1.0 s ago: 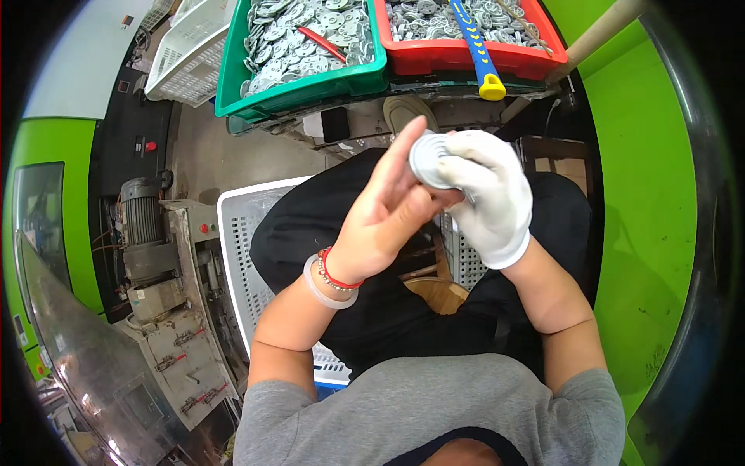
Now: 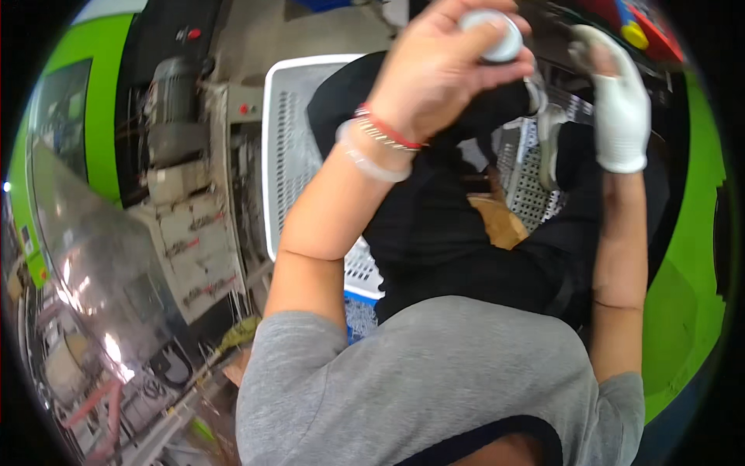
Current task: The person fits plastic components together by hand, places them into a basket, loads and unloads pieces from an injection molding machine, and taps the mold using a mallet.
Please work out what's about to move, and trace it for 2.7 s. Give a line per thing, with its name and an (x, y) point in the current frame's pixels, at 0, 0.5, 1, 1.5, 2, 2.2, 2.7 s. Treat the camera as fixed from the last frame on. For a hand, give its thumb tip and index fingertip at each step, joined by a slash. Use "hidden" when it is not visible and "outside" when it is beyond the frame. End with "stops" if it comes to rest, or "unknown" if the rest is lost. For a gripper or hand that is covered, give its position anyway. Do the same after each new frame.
few small grey plastic discs: hidden hidden (550, 249) (550, 249) (554, 229) (559, 223) hidden
left hand: (495, 21)/(503, 9) (349, 227)/(345, 228) (507, 70)/(531, 49) (497, 98)/(506, 81) (497, 104)/(506, 88) stops
right hand: (596, 44)/(580, 31) (635, 85)/(619, 61) (598, 223)/(594, 222) (557, 250)/(551, 259) (568, 220)/(566, 241) (570, 214)/(571, 231) (586, 156)/(592, 160)

